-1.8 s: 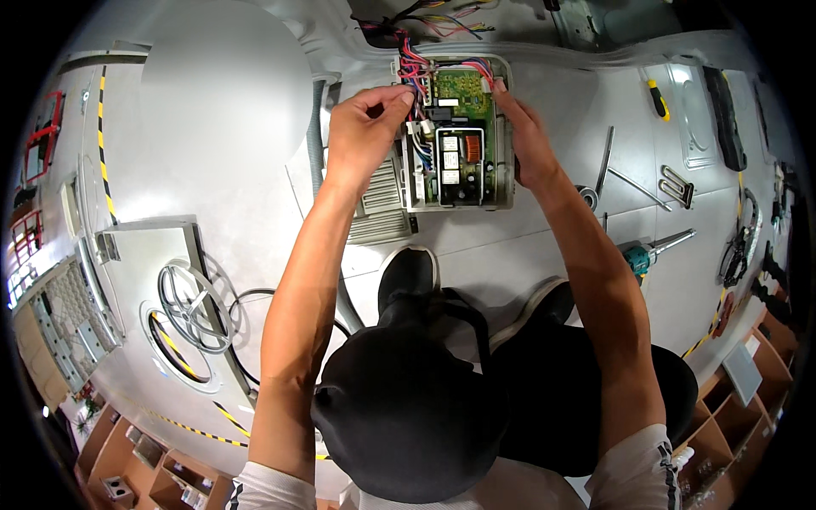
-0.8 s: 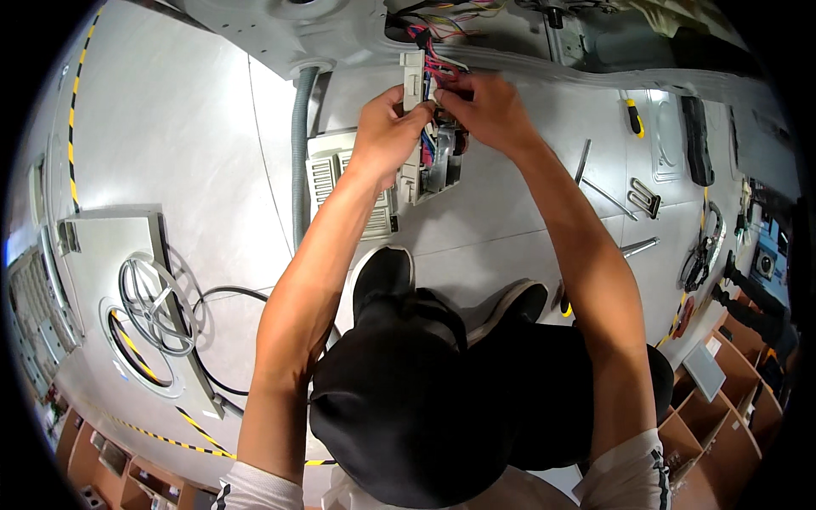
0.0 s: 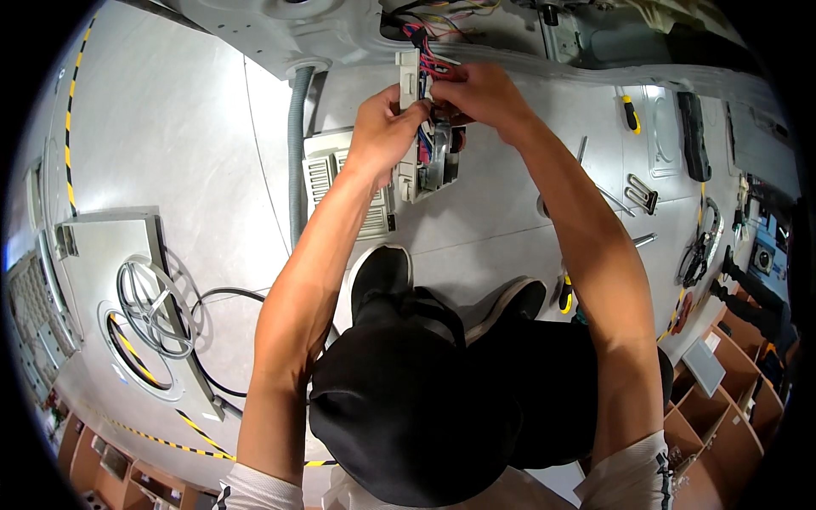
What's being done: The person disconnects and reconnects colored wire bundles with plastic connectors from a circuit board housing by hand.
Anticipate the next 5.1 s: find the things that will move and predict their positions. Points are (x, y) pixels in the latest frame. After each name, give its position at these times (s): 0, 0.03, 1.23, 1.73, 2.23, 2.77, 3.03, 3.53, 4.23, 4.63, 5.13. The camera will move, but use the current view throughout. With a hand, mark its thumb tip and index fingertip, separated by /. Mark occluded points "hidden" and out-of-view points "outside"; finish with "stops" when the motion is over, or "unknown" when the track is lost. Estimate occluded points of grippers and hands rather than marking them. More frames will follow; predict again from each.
colored wire bundle with white connectors: (436, 68) (436, 68) (435, 65) (439, 67) (444, 67) (452, 64) (448, 66) (438, 66) stops
left hand: (427, 104)/(432, 98) (427, 104)/(432, 98) (422, 106)/(413, 93) (428, 83)/(433, 79) (415, 85)/(451, 102) (416, 81)/(451, 106) (413, 82)/(453, 108) (407, 82)/(454, 111) (407, 84)/(448, 109) (407, 84)/(450, 111) (408, 84)/(445, 107)
right hand: (436, 89)/(439, 92) (436, 89)/(440, 92) (431, 94)/(436, 96) (434, 90)/(433, 93) (437, 92)/(433, 94) (444, 87)/(439, 89) (443, 91)/(438, 97) (437, 90)/(439, 79) (434, 91)/(433, 79) stops

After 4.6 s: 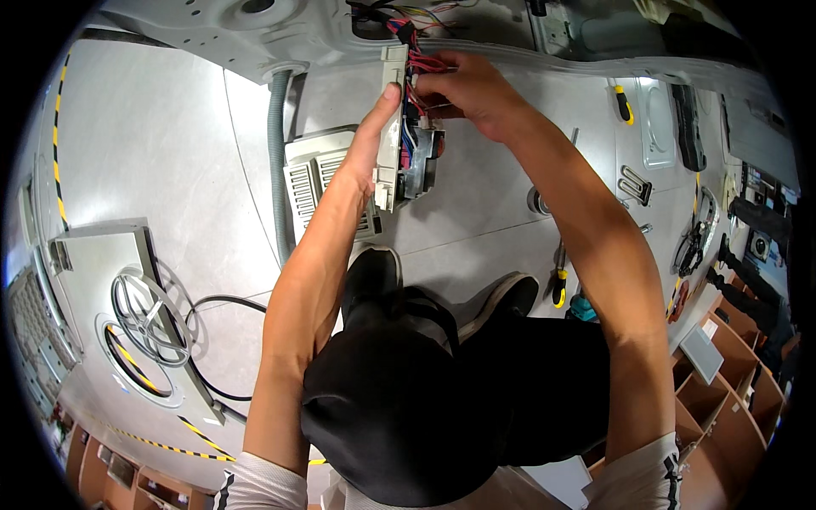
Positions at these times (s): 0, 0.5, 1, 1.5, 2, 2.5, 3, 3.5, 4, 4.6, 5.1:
beige circuit board housing: (405, 131) (407, 131) (404, 129) (405, 127) (401, 134) (419, 141) (422, 137) (422, 135) (419, 133) (413, 134) (419, 131)
colored wire bundle with white connectors: (420, 62) (421, 61) (425, 60) (427, 59) (405, 65) (404, 60) (402, 61) (407, 61) (397, 66) stops
left hand: (386, 84)/(433, 109) (387, 84)/(428, 105) (393, 79)/(431, 105) (398, 74)/(431, 99) (368, 84)/(424, 100) (366, 85)/(436, 86) (360, 83)/(425, 81) (370, 89)/(417, 100) (379, 92)/(403, 106) stops
right hand: (414, 84)/(413, 74) (411, 82)/(413, 76) (418, 79)/(417, 71) (425, 78)/(423, 69) (430, 82)/(425, 71) (429, 71)/(422, 63) (424, 65)/(420, 69) (447, 77)/(438, 77) (475, 109)/(483, 89) (461, 93)/(456, 88) (422, 102)/(429, 86)

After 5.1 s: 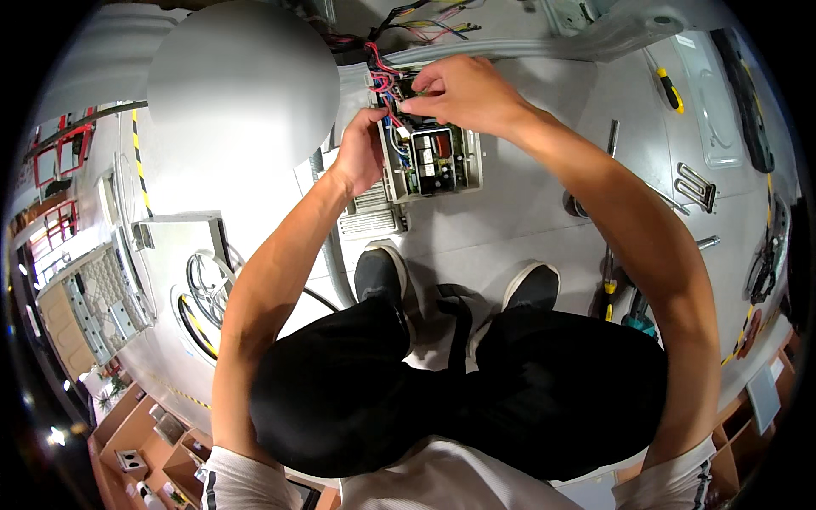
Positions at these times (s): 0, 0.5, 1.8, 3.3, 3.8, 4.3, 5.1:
right hand: (409, 108)/(423, 92) (407, 86)/(417, 85) (406, 76)/(412, 75) (440, 102)/(440, 94) (413, 101)/(429, 95) (416, 86)/(430, 94) (415, 120)/(426, 103)

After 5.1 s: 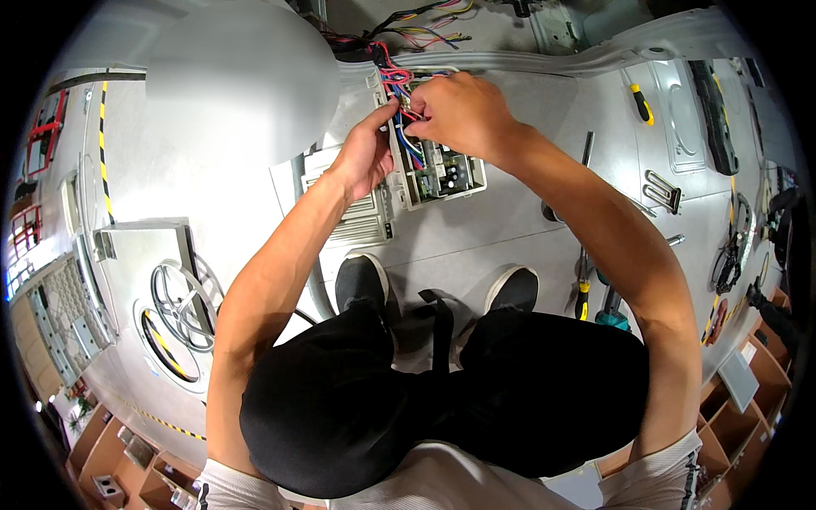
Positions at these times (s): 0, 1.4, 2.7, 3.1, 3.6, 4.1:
beige circuit board housing: (431, 136) (434, 137) (437, 139) (440, 142) stops
left hand: (392, 101)/(417, 110) (390, 96)/(425, 107) (388, 115)/(372, 96) (408, 136)/(408, 106) (409, 138)/(412, 123) (406, 128)/(421, 120)
right hand: (414, 126)/(425, 109) (424, 133)/(423, 126) (483, 141)/(461, 157) (486, 147)/(459, 152) (484, 147)/(453, 160) (485, 146)/(455, 160)

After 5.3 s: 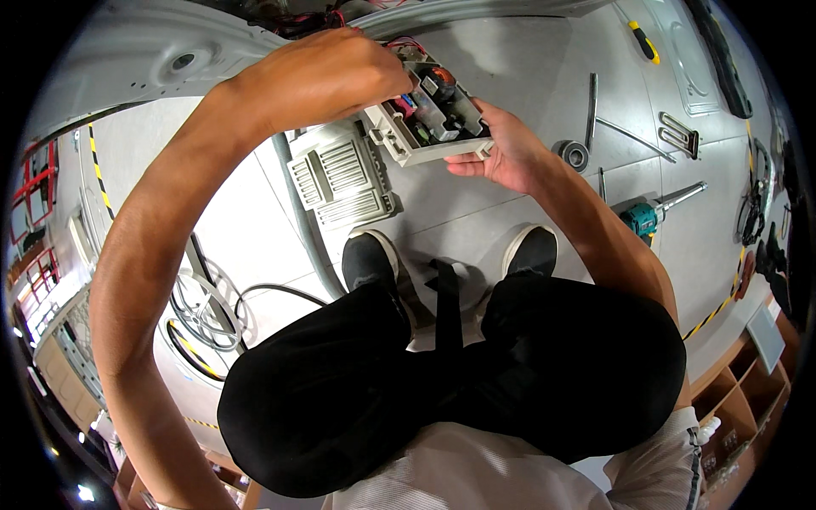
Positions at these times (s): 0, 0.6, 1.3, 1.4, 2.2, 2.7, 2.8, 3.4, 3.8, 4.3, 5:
left hand: (360, 91)/(393, 80) (358, 93)/(393, 80) (366, 91)/(378, 86) (366, 91)/(376, 86) (361, 95)/(381, 87) (356, 101)/(388, 86) (355, 100)/(390, 85) (368, 99)/(378, 92) stops
right hand: (466, 98)/(440, 115) (469, 99)/(439, 115) (466, 99)/(436, 118) (466, 100)/(436, 118) (464, 101)/(434, 120) (450, 99)/(427, 128) (448, 103)/(426, 130) (447, 105)/(427, 125) (444, 105)/(423, 128) (442, 106)/(424, 138) (440, 109)/(432, 143)

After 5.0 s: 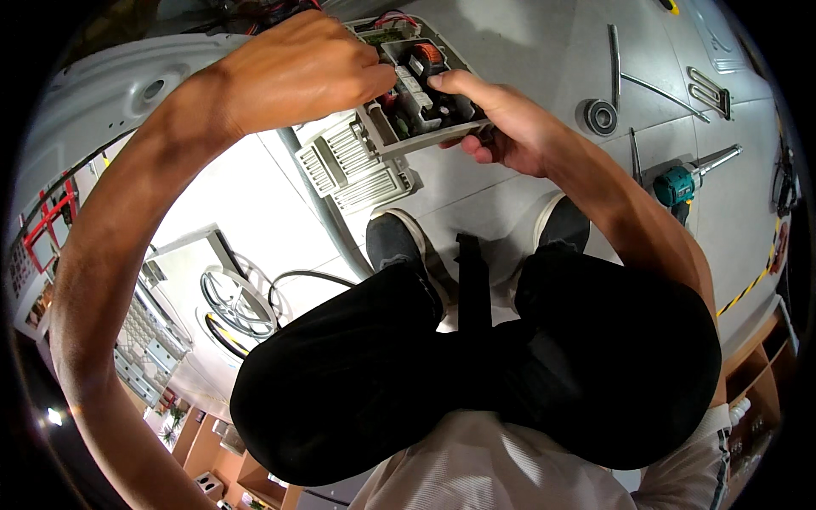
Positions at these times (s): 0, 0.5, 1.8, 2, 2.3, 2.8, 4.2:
beige circuit board housing: (413, 87) (417, 84) (380, 97) stops
left hand: (349, 88)/(360, 76) (363, 65)/(352, 51) (324, 84)/(386, 68) (324, 82)/(390, 69) (321, 81)/(401, 67) (328, 79)/(397, 64) (337, 72)/(407, 67)
right hand: (438, 79)/(437, 116) (446, 76)/(434, 113) (370, 107)/(383, 82) (375, 104)/(386, 84) (372, 104)/(387, 90) (379, 103)/(393, 65) (377, 104)/(390, 83)

